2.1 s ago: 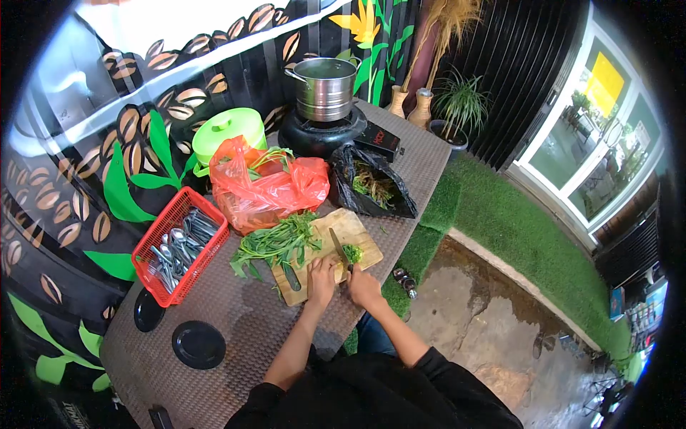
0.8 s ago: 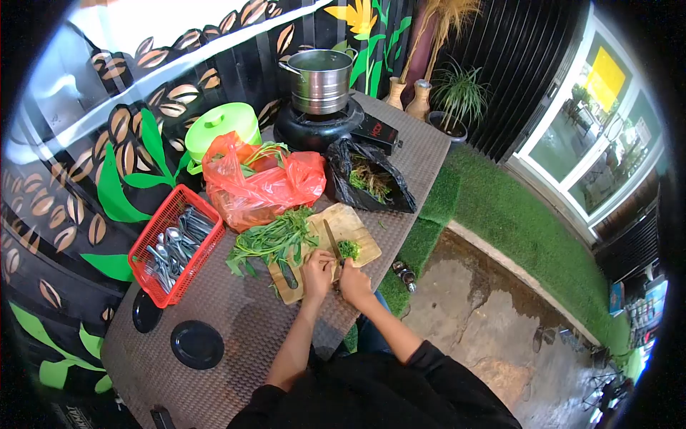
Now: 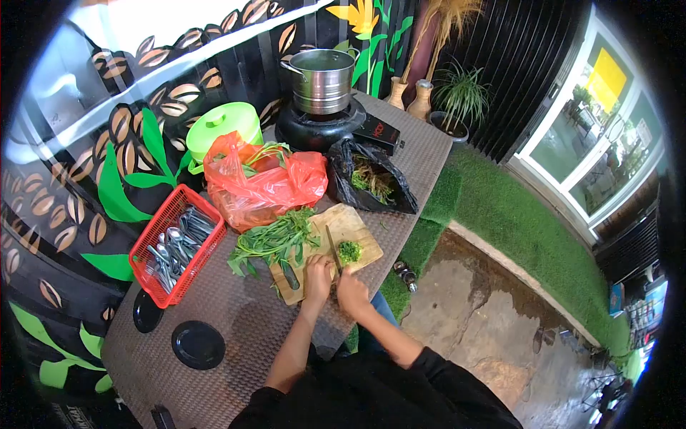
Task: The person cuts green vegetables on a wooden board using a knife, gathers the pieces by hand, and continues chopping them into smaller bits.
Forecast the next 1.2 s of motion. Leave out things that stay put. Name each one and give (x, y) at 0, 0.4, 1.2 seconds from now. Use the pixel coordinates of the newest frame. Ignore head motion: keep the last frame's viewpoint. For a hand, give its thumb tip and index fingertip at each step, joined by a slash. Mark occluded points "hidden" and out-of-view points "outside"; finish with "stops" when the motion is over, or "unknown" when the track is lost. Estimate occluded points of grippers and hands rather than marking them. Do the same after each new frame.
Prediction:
right hand: (338, 274)/(347, 271) (339, 275)/(346, 273) (351, 270)/(360, 266)

